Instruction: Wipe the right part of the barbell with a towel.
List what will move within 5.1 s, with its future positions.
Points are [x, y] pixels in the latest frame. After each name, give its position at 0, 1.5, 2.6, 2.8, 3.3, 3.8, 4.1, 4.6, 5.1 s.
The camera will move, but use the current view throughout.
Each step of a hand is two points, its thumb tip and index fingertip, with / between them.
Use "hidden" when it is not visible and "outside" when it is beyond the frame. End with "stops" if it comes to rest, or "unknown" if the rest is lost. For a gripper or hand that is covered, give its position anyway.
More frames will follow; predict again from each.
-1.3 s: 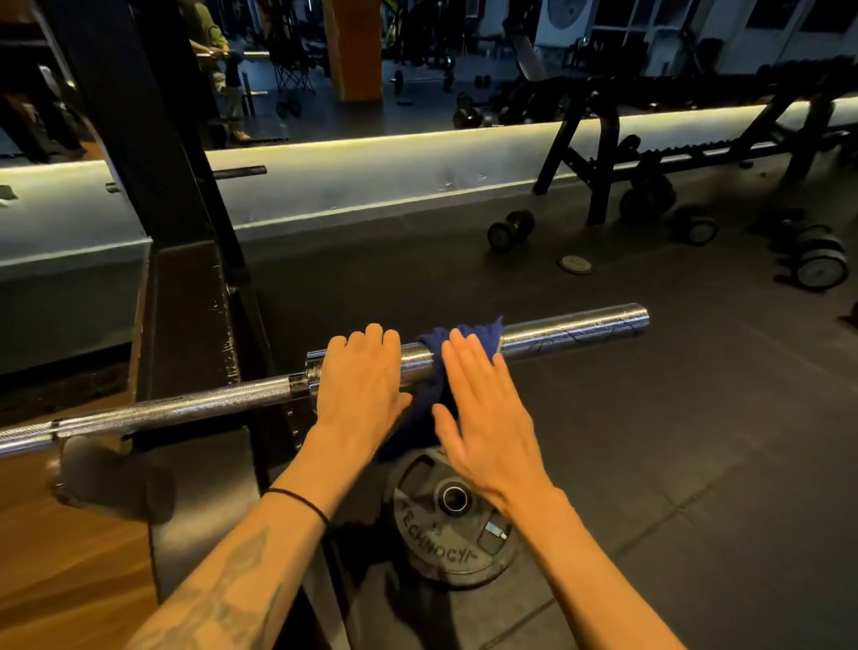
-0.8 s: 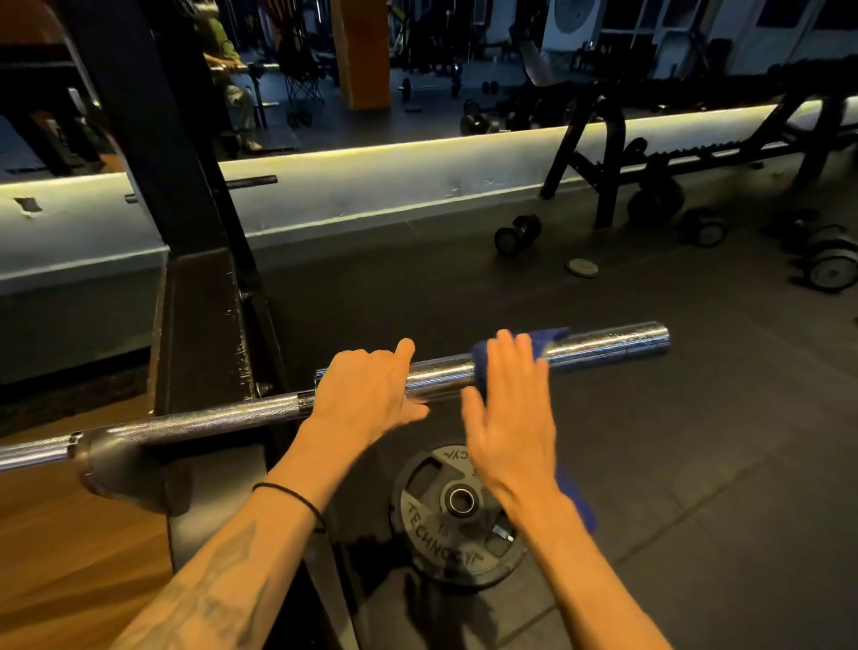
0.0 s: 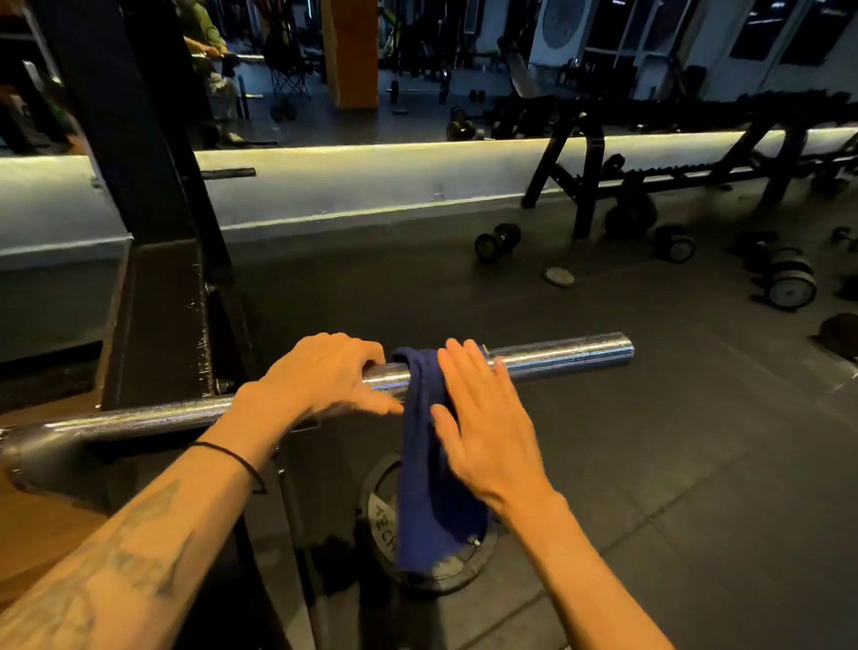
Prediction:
blue towel: [432, 456] [513, 356] [520, 363] [482, 390] [522, 360] [517, 371] [450, 406] [545, 403] [555, 350]
left hand: [402, 404]/[381, 370] [440, 372]/[392, 361] [401, 378]/[417, 321] [407, 372]/[403, 345] [407, 350]/[389, 371] [409, 356]/[393, 378] [422, 362]/[404, 357] [422, 396]/[406, 350] [453, 364]/[396, 360]
right hand: [437, 405]/[446, 350] [467, 389]/[506, 343] [511, 366]/[532, 337] [432, 397]/[450, 346] [488, 362]/[505, 336] [528, 368]/[553, 334] [436, 400]/[451, 348] [461, 382]/[489, 337] [533, 359]/[565, 331]

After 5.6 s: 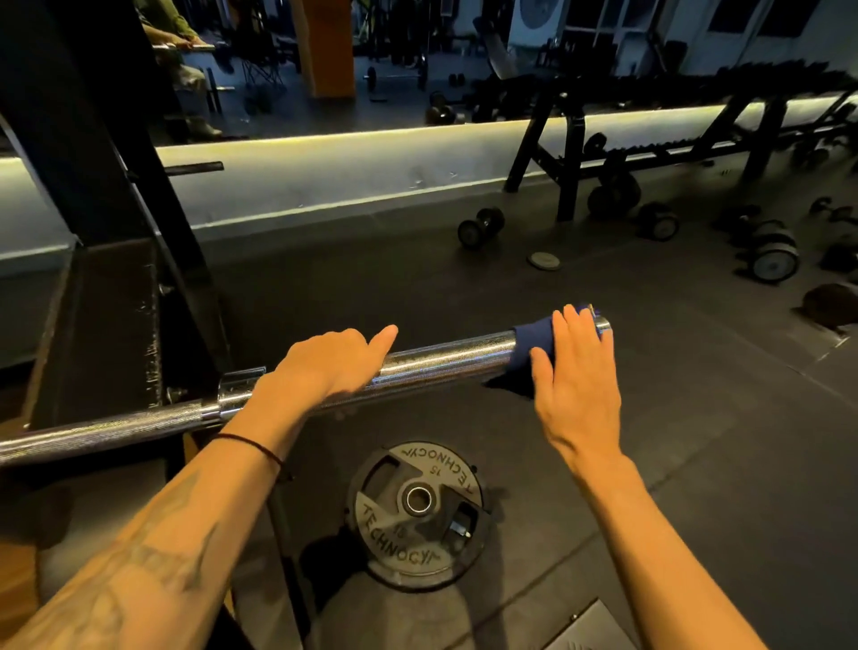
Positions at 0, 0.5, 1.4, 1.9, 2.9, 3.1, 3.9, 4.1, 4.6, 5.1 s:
blue towel: [536, 346] [493, 373] [587, 373] [540, 341] [449, 431] [529, 346] [595, 353] [480, 411] [566, 385] [606, 363]
left hand: [380, 346]/[380, 354] [410, 363]/[378, 369] [389, 363]/[392, 320] [425, 343]/[388, 359] [428, 354]/[399, 362] [442, 359]/[398, 370] [401, 373]/[417, 313] [437, 355]/[399, 360] [415, 404]/[395, 351] [447, 338]/[395, 354]
right hand: [538, 348]/[561, 315] [519, 361]/[536, 317] [510, 349]/[546, 315] [538, 360]/[565, 317] [438, 405]/[454, 345] [535, 365]/[559, 318] [524, 350]/[557, 316] [462, 390]/[479, 332] [477, 369]/[508, 321] [540, 341]/[569, 311]

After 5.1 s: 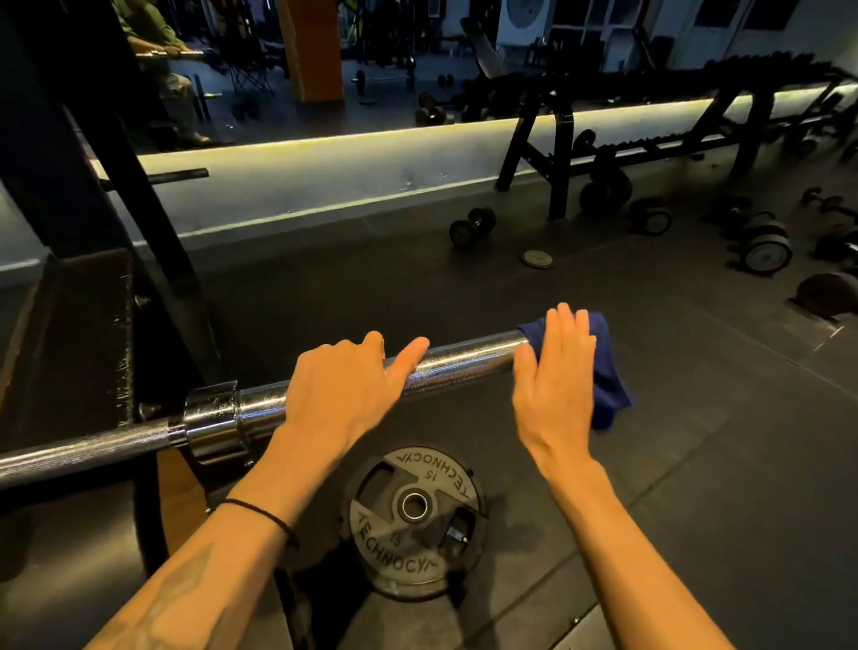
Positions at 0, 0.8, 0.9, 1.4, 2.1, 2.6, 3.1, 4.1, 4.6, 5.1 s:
blue towel: [593, 365] [484, 417] [495, 377] [499, 383] [530, 344] [528, 366] [477, 388] [553, 343] [577, 363] [596, 392]
left hand: [425, 344]/[374, 362] [422, 403]/[406, 351] [418, 409]/[409, 360] [445, 381]/[416, 346] [450, 388]/[419, 344] [457, 374]/[422, 351] [446, 354]/[430, 347] [451, 381]/[426, 350] [455, 386]/[423, 348] [452, 388]/[419, 350]
right hand: [523, 344]/[554, 312] [484, 399]/[487, 337] [527, 374]/[541, 319] [498, 383]/[504, 325] [546, 348]/[570, 304] [513, 369]/[531, 314] [472, 398]/[485, 336] [484, 372]/[526, 325] [497, 364]/[535, 321] [537, 352]/[566, 312]

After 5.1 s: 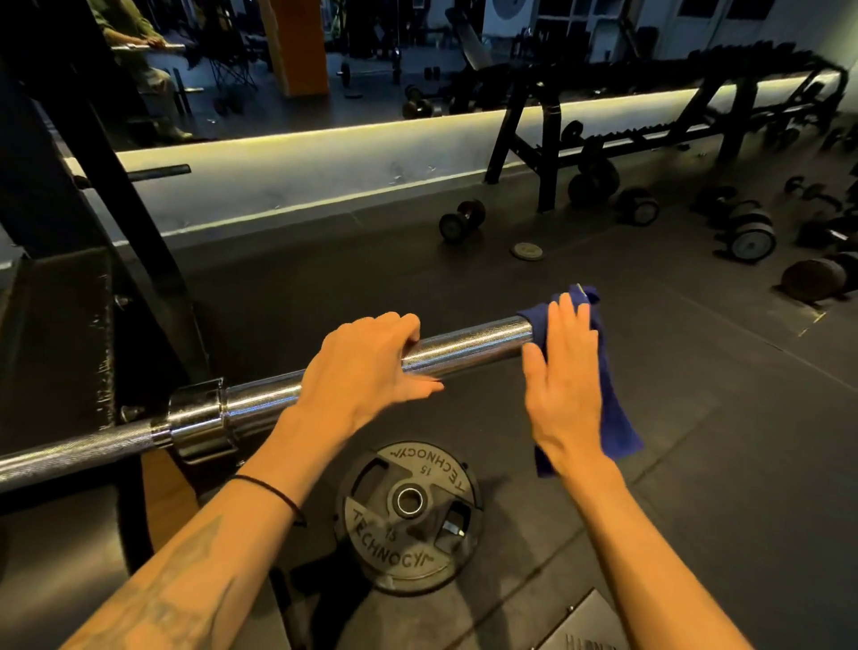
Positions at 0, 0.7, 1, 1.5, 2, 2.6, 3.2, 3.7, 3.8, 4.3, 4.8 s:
blue towel: [590, 382] [559, 329] [473, 361] [495, 335] [547, 331] [528, 383] [502, 398] [487, 367] [402, 373] [516, 340] [451, 377]
left hand: [446, 382]/[411, 344] [438, 376]/[415, 330] [444, 375]/[409, 332] [443, 382]/[419, 337] [446, 379]/[423, 329] [450, 375]/[428, 329] [366, 384]/[345, 345] [297, 371]/[259, 401] [295, 370]/[261, 401] [267, 376]/[271, 380] [247, 370]/[246, 389]
right hand: [530, 343]/[559, 303] [531, 339]/[570, 302] [482, 385]/[496, 328] [467, 394]/[496, 336] [472, 396]/[522, 347] [533, 347]/[538, 311] [504, 345]/[505, 317] [485, 334]/[479, 324] [403, 351]/[402, 340] [515, 328]/[515, 319] [465, 339]/[472, 324]

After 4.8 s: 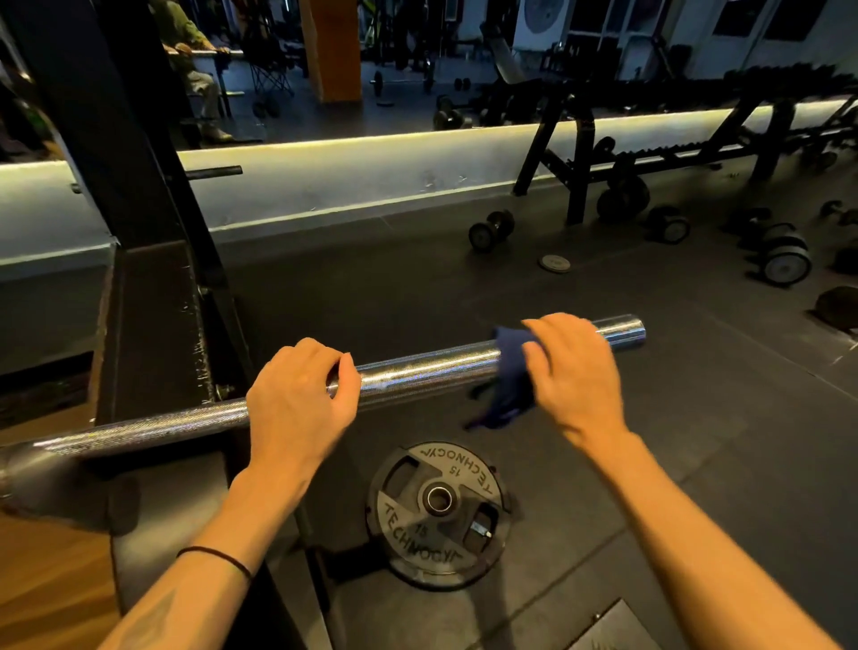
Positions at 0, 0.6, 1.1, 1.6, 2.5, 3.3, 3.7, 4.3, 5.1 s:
blue towel: [513, 375] [393, 395] [506, 351] [458, 377] [448, 394] [383, 401] [537, 351] [489, 389] [494, 392]
left hand: [342, 356]/[337, 373] [335, 358]/[333, 371] [335, 355]/[335, 377] [334, 336]/[328, 368] [331, 322]/[318, 366] [327, 437]/[301, 362] [319, 408]/[299, 348] [321, 409]/[303, 355] [308, 429]/[266, 383]
right hand: [531, 341]/[534, 328] [402, 368]/[406, 351] [511, 339]/[512, 350] [474, 345]/[476, 337] [458, 350]/[463, 355] [393, 374]/[399, 351] [544, 336]/[548, 326] [501, 348]/[505, 333] [505, 348]/[509, 333]

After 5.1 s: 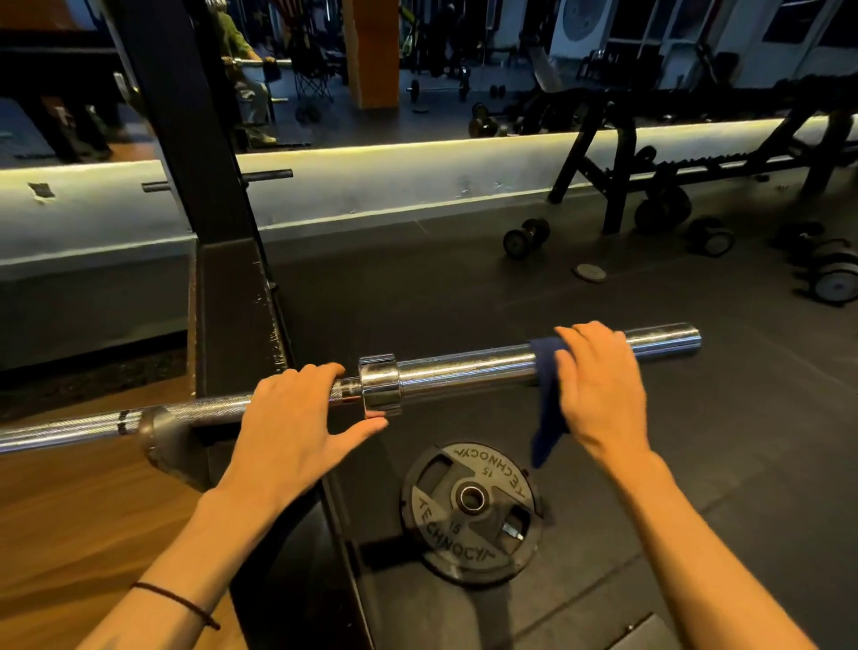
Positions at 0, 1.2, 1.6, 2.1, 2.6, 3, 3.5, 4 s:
blue towel: [551, 391] [438, 393] [537, 353] [415, 381] [372, 383] [371, 427] [363, 387] [364, 425]
left hand: [386, 413]/[343, 370] [387, 407]/[343, 381] [391, 408]/[345, 381] [354, 430]/[337, 395] [312, 398]/[298, 381] [319, 404]/[300, 395] [332, 400]/[295, 387] [325, 396]/[298, 385]
right hand: [565, 349]/[566, 335] [451, 368]/[454, 340] [510, 360]/[525, 331] [349, 336]/[343, 355] [365, 441]/[366, 380] [350, 353]/[364, 374] [354, 405]/[357, 367] [350, 346]/[366, 372]

